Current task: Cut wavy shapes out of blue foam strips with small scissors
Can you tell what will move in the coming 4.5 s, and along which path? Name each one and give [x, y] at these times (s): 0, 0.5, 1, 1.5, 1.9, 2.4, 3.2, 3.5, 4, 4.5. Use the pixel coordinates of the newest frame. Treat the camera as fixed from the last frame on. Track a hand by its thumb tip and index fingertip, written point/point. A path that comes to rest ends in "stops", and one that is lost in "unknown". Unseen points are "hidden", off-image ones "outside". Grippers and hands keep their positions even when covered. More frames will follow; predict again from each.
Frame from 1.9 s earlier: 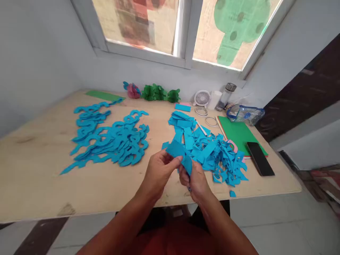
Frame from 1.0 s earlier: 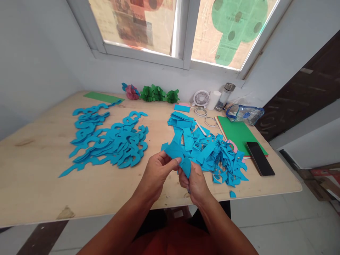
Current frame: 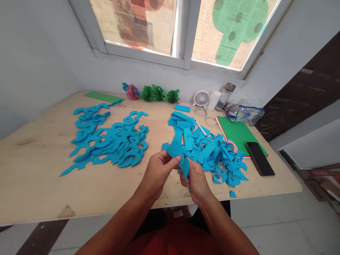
left hand: [184, 158]/[181, 162] [183, 156]/[182, 156] [183, 154]/[182, 154] [183, 154]/[182, 154] [184, 156]/[182, 159] [183, 157]/[180, 160] [180, 155]/[176, 160] [179, 155]/[175, 160] [180, 154]/[171, 160] [178, 154]/[172, 159]

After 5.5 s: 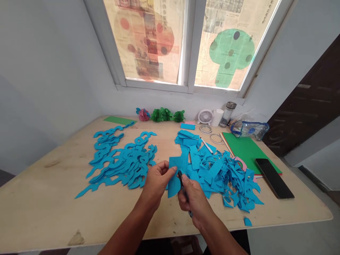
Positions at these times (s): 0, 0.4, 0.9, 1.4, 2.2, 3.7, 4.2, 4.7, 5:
blue foam strip: [176, 174] [174, 175] [172, 179] [171, 179] [173, 179] [174, 178] [175, 175] [178, 176] [180, 176]
small dark scissors: [183, 188] [183, 185] [181, 187] [180, 188] [181, 187] [182, 184] [185, 182] [186, 181] [187, 181]
left hand: [179, 167]/[176, 171] [178, 169]/[175, 174] [178, 173]/[173, 180] [176, 173]/[171, 179] [178, 172]/[171, 180] [180, 168]/[174, 175] [172, 165]/[171, 163] [182, 164]/[177, 169] [183, 164]/[178, 170]
right hand: [182, 173]/[179, 189] [182, 172]/[178, 191] [178, 173]/[176, 191] [177, 173]/[175, 190] [178, 173]/[180, 191] [179, 170]/[182, 188] [183, 167]/[184, 185] [184, 167]/[186, 185] [185, 167]/[187, 185]

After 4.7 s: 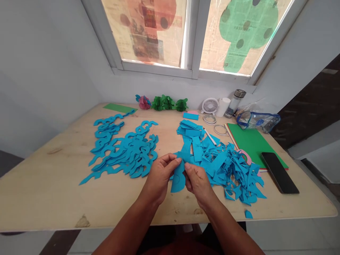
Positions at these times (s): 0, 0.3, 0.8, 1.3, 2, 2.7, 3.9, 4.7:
blue foam strip: [179, 171] [181, 171] [181, 172] [179, 174] [180, 177] [183, 178] [185, 181] [186, 180]
small dark scissors: [188, 176] [189, 176] [189, 178] [189, 179] [190, 179] [191, 179] stops
left hand: [184, 159]/[178, 164] [185, 160]/[179, 165] [184, 161]/[177, 167] [182, 161]/[176, 168] [184, 163]/[180, 171] [185, 165]/[181, 174] stops
right hand: [186, 162]/[187, 180] [187, 162]/[188, 181] [186, 164]/[189, 183] [185, 164]/[187, 180] [186, 164]/[188, 178] [188, 166]/[188, 180] stops

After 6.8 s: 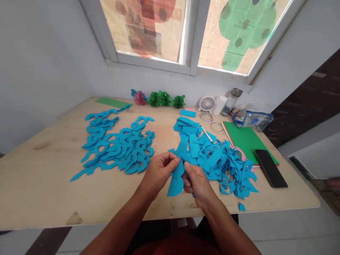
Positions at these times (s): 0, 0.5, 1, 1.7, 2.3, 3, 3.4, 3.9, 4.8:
blue foam strip: [177, 174] [174, 174] [174, 175] [173, 176] [171, 176] [172, 163] [176, 164] [165, 160] [168, 161]
small dark scissors: [188, 176] [187, 176] [187, 176] [186, 176] [185, 174] [185, 174] [195, 165] [183, 184] [180, 181]
left hand: [181, 159]/[179, 166] [181, 159]/[179, 167] [182, 159]/[179, 167] [182, 159]/[179, 167] [181, 159]/[178, 167] [170, 148]/[168, 153] [172, 162]/[166, 163] [167, 162]/[164, 167] [173, 163]/[170, 175]
right hand: [185, 162]/[187, 182] [184, 163]/[184, 181] [185, 162]/[187, 184] [184, 162]/[186, 183] [183, 161]/[185, 182] [184, 164]/[180, 171] [183, 164]/[188, 167] [184, 167]/[176, 177] [180, 166]/[174, 180]

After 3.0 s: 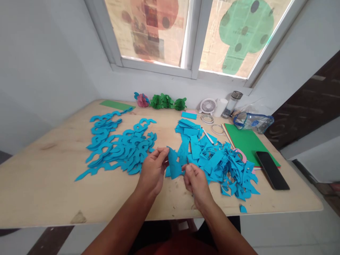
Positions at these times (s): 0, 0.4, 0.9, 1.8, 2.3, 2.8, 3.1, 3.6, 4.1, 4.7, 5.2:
blue foam strip: [174, 163] [177, 164] [167, 161] stops
small dark scissors: [186, 174] [196, 166] [184, 184] [182, 181] stops
left hand: [173, 149]/[170, 154] [174, 163]/[168, 164] [169, 163]/[166, 167] [175, 163]/[172, 175] [176, 164]/[172, 173] [176, 163]/[173, 170] [176, 164]/[173, 168] [175, 163]/[172, 162] [178, 166]/[174, 171] [179, 167]/[173, 178] [176, 166]/[171, 174]
right hand: [185, 164]/[182, 171] [184, 165]/[189, 167] [186, 167]/[177, 177] [182, 166]/[176, 180] stops

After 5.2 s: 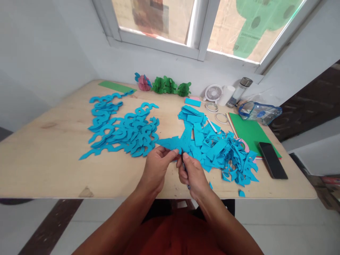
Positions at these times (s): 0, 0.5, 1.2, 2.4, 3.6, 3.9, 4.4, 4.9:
blue foam strip: [175, 144] [175, 144] [177, 144] [177, 142] [180, 144] stops
small dark scissors: [184, 166] [184, 166] [185, 165] [183, 158] [185, 161] [185, 162] [184, 163] [183, 158]
left hand: [181, 150]/[176, 157] [179, 150]/[174, 156] [180, 150]/[175, 155] [181, 148]/[180, 152] [182, 149]/[179, 154] [181, 149]/[177, 154] [182, 150]/[176, 156] [183, 148]/[178, 152]

